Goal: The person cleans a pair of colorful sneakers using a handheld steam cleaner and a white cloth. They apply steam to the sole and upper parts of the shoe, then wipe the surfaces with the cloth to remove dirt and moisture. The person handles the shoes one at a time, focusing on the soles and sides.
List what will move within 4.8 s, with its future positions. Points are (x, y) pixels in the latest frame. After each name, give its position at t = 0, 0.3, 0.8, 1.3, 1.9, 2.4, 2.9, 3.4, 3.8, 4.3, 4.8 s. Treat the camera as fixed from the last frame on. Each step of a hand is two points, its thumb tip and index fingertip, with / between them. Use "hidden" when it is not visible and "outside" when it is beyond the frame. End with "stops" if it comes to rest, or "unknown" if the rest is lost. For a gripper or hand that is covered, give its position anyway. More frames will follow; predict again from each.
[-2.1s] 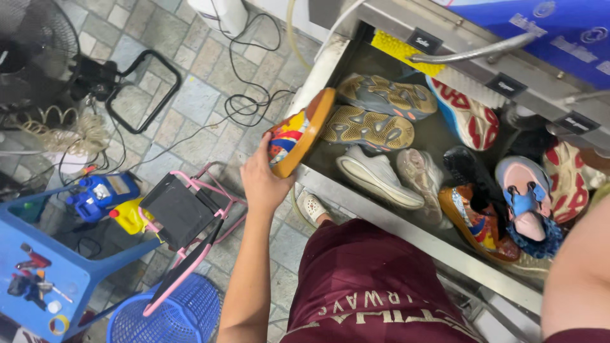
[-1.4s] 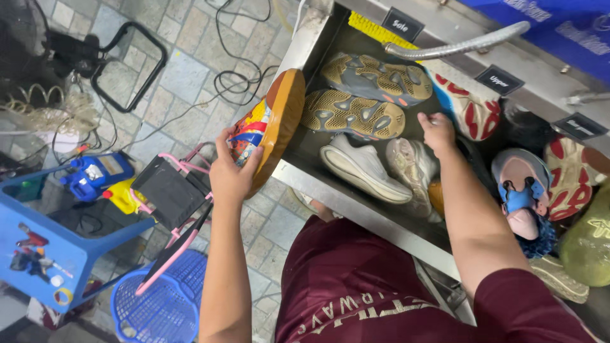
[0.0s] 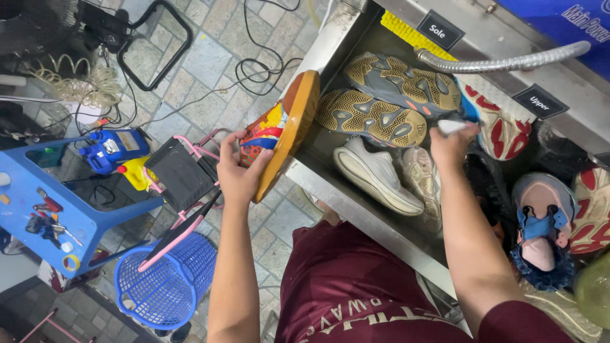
colorful patterned sneaker with gum sole: (279, 131) (265, 137) (260, 138) (258, 137) (265, 144) (269, 138) (243, 145) (246, 142) (243, 137) (247, 139) (251, 138)
white cleaning sponge: (454, 127) (348, 132) (272, 154) (263, 170) (287, 153) (296, 150) (272, 148) (268, 147) (283, 181) (294, 188) (240, 96)
left hand: (270, 150)/(244, 132) (259, 159)/(233, 146) (256, 161)/(235, 146) (250, 162)/(237, 148) (258, 163)/(244, 151) (266, 162)/(246, 153) (259, 167)/(245, 157) (263, 165)/(249, 154) (265, 165)/(252, 160) (267, 166)/(256, 164) (273, 166)/(265, 164)
right hand: (433, 128)/(467, 120) (337, 144)/(356, 117) (271, 164)/(265, 148) (265, 176)/(258, 163) (283, 163)/(282, 145) (296, 154)/(292, 138) (264, 147)/(267, 137) (261, 147)/(264, 136) (278, 181)/(279, 171) (287, 189)/(288, 178) (231, 94)/(234, 78)

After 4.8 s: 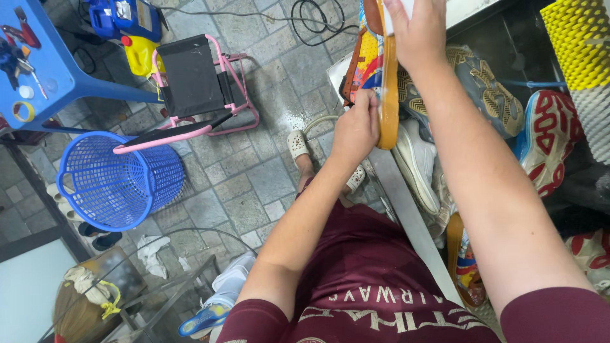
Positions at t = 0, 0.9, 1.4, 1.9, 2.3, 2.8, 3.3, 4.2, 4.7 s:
colorful patterned sneaker with gum sole: (376, 65) (377, 58) (378, 60) (374, 55) (388, 61) (382, 86) (368, 105) (368, 120) (357, 121)
white cleaning sponge: (396, 13) (396, 125) (397, 99) (406, 131) (445, 91) (462, 87) (438, 108) (400, 101) (398, 79)
left hand: (376, 105)/(371, 99) (378, 102)/(370, 100) (380, 101)/(373, 99) (382, 113)/(363, 98) (417, 122)/(402, 100) (430, 107)/(414, 96) (416, 107)/(400, 104) (389, 59)/(381, 62) (373, 55)/(370, 58)
right hand: (392, 4)/outside (387, 123)/(397, 114) (389, 92)/(401, 84) (397, 126)/(414, 116) (442, 80)/(446, 72) (456, 72)/(464, 72) (430, 96)/(437, 95) (394, 93)/(404, 88) (391, 67)/(401, 67)

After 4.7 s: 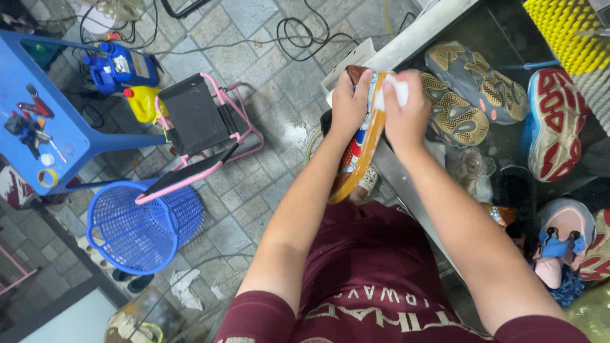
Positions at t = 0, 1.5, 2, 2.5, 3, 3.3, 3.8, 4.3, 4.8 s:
colorful patterned sneaker with gum sole: (360, 135) (361, 126) (360, 124) (357, 129) (359, 126) (355, 117) (358, 108) (365, 97) (360, 93)
white cleaning sponge: (393, 92) (367, 145) (363, 139) (388, 64) (392, 64) (386, 52) (364, 140) (374, 57) (386, 110)
left hand: (365, 72)/(363, 75) (359, 71)/(358, 74) (359, 68)/(360, 70) (360, 72)/(361, 75) (361, 72)/(363, 73) (354, 59)/(358, 64) (349, 50)/(353, 59) (342, 35)/(339, 51) (339, 37)/(335, 46)
right hand: (385, 83)/(394, 81) (363, 133)/(370, 127) (356, 132)/(365, 126) (376, 56)/(388, 52) (386, 48)/(391, 53) (380, 47)/(387, 42) (357, 134)/(362, 124) (362, 51)/(370, 41) (376, 101)/(383, 94)

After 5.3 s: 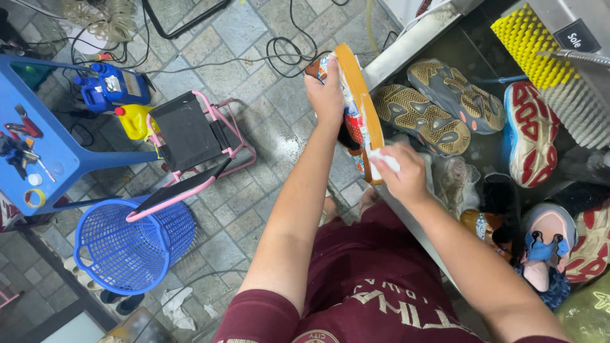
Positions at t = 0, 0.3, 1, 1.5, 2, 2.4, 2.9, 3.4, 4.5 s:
colorful patterned sneaker with gum sole: (353, 111) (353, 111) (352, 100) (352, 105) (347, 103) (348, 98) (345, 92) (344, 95) (327, 97)
white cleaning sponge: (383, 164) (383, 121) (492, 148) (489, 142) (397, 131) (393, 157) (387, 163) (387, 156) (384, 142)
left hand: (331, 59)/(327, 65) (331, 58)/(327, 64) (358, 82)/(337, 71) (364, 97)/(340, 95) (368, 107)/(327, 95) (370, 94)/(324, 95) (363, 88)/(332, 88) (361, 89)/(338, 89) (343, 101)/(321, 100)
right hand: (374, 158)/(382, 152) (373, 118)/(380, 111) (486, 150)/(499, 143) (486, 142)/(492, 129) (391, 139)/(407, 114) (387, 155)/(391, 142) (376, 152)/(384, 147) (377, 150)/(385, 145) (373, 135)/(378, 131)

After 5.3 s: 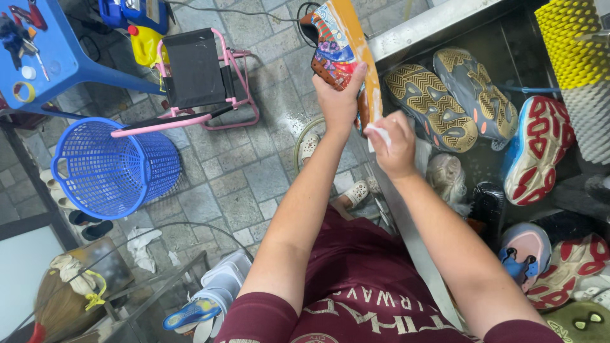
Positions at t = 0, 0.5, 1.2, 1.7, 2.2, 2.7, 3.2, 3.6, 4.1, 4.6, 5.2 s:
colorful patterned sneaker with gum sole: (345, 63) (347, 61) (350, 60) (369, 62) (384, 74) (369, 71) (371, 103) (367, 106) (369, 117) (361, 122) (360, 122)
white cleaning sponge: (378, 138) (377, 141) (384, 122) (431, 129) (448, 88) (429, 125) (442, 70) (427, 101) (432, 85) (433, 92) (421, 102)
left hand: (362, 67)/(335, 68) (362, 68)/(337, 70) (366, 67)/(338, 70) (382, 45)/(350, 49) (422, 84)/(391, 75) (401, 55)/(386, 54) (423, 118)/(381, 98) (407, 126)/(383, 93) (401, 140)/(391, 106) (396, 144)/(388, 106) (388, 148)/(389, 107)
right hand: (366, 129)/(376, 123) (366, 130)/(376, 126) (374, 110)/(383, 109) (436, 122)/(440, 116) (476, 72)/(461, 77) (435, 113)/(441, 111) (455, 49)/(446, 60) (432, 82)/(436, 86) (434, 63)/(434, 72) (441, 74)/(438, 83) (423, 78)/(421, 87)

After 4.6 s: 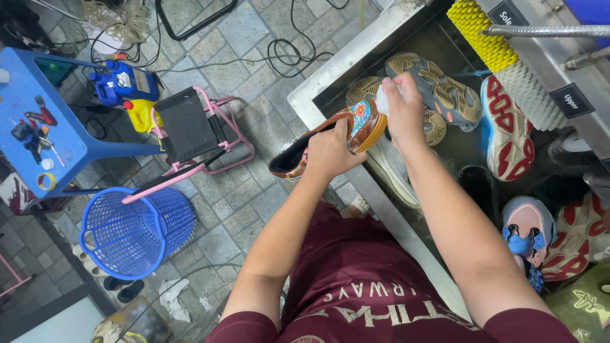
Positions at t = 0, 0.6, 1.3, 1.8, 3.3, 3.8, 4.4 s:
colorful patterned sneaker with gum sole: (329, 139) (328, 139) (323, 132) (326, 136) (346, 115) (350, 97) (367, 117)
white cleaning sponge: (384, 98) (377, 109) (366, 137) (378, 100) (415, 153) (398, 170) (387, 105)
left hand: (364, 151)/(347, 120) (359, 156)/(348, 120) (358, 153)/(345, 122) (356, 156)/(346, 120) (351, 135)/(359, 119) (345, 125)/(345, 124) (293, 105)/(303, 93)
right hand: (385, 81)/(386, 89) (371, 88)/(373, 96) (370, 128)/(377, 127) (375, 82)/(378, 90) (417, 132)/(411, 128) (383, 148)/(387, 139) (391, 70)/(396, 75)

